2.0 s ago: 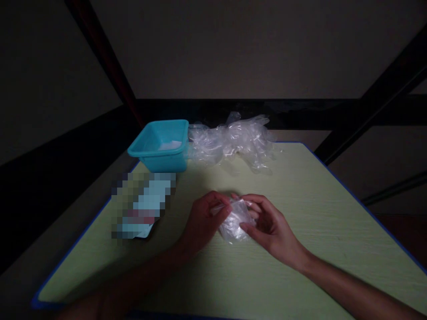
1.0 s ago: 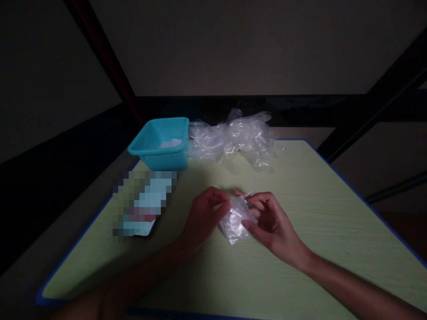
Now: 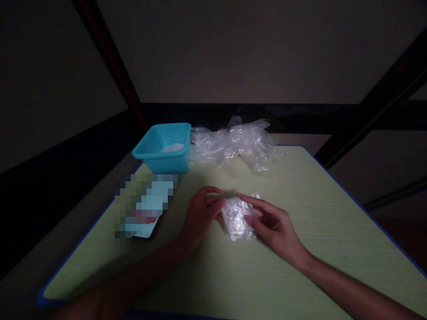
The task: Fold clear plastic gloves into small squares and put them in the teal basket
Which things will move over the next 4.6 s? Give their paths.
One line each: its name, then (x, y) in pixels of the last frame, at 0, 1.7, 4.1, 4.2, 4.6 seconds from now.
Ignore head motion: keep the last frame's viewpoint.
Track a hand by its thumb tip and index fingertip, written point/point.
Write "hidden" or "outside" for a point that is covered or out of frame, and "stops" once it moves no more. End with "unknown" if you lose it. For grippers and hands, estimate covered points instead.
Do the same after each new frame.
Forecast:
folded clear plastic glove: (239, 218) (258, 212) (242, 225) (241, 226) (247, 236)
teal plastic basket: (165, 148) (164, 135) (266, 225) stops
left hand: (228, 200)/(221, 194) (163, 156)/(159, 155) unknown
right hand: (245, 218)/(240, 198) (258, 201)/(258, 181) (252, 205)/(243, 190) (251, 204)/(244, 191) (254, 187)/(249, 188)

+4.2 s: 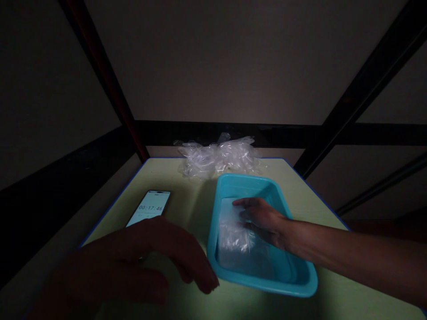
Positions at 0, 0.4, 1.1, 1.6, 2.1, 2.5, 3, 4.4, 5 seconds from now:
folded clear plastic glove: (235, 236) (240, 243) (240, 243) (235, 235) (232, 227) (231, 224) (230, 226) (231, 227) (231, 230)
left hand: (194, 288)/(224, 279) (186, 259)/(210, 257) (190, 252)/(210, 253) (179, 248)/(203, 247) (174, 251)/(201, 246) (173, 252)/(200, 245) (175, 257)/(202, 250) (174, 255)/(199, 248) (212, 231)/(204, 239)
right hand: (242, 215)/(235, 203) (244, 199)/(240, 201) (244, 209)/(237, 214) (235, 228)/(236, 226) (231, 249)/(227, 230) (230, 251)/(224, 231) (238, 241)/(231, 227) (233, 250)/(228, 235) (234, 232)/(234, 226)

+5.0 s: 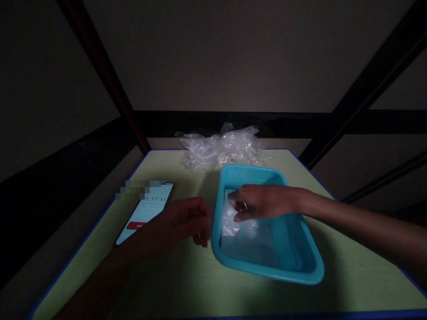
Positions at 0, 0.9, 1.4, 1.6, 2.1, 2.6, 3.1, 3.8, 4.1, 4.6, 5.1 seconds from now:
folded clear plastic glove: (235, 220) (213, 176) (155, 149) (155, 153) (164, 159) stops
teal plastic basket: (260, 222) (212, 176) (148, 145) (149, 151) (155, 159) stops
flat clear plastic glove: hidden hidden (249, 161) (249, 161) (249, 161) (248, 165) (239, 205) (245, 223) (250, 235) (243, 225) (243, 229)
left hand: (216, 221)/(208, 230) (183, 180)/(180, 188) (144, 151)/(142, 158) (147, 153)/(144, 160) (154, 159)/(155, 166) unknown
right hand: (238, 222)/(238, 217) (277, 168)/(279, 170) (250, 185)/(252, 188) (247, 187)/(250, 190) (245, 189)/(246, 193) (247, 181)/(243, 165) (230, 250)/(215, 239) (258, 224)/(243, 184) (264, 224)/(242, 178) (253, 204)/(245, 180) (240, 210)/(226, 200)

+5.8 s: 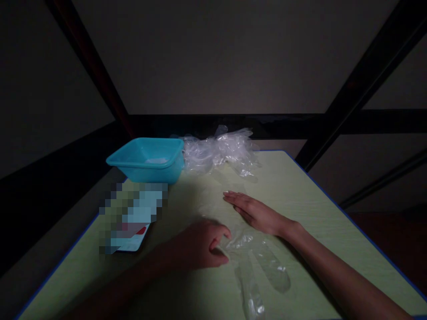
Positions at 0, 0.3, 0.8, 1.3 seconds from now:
left hand: (221, 257)/(228, 244) (223, 247)/(224, 244) (229, 246)/(229, 247) (234, 234)/(236, 234)

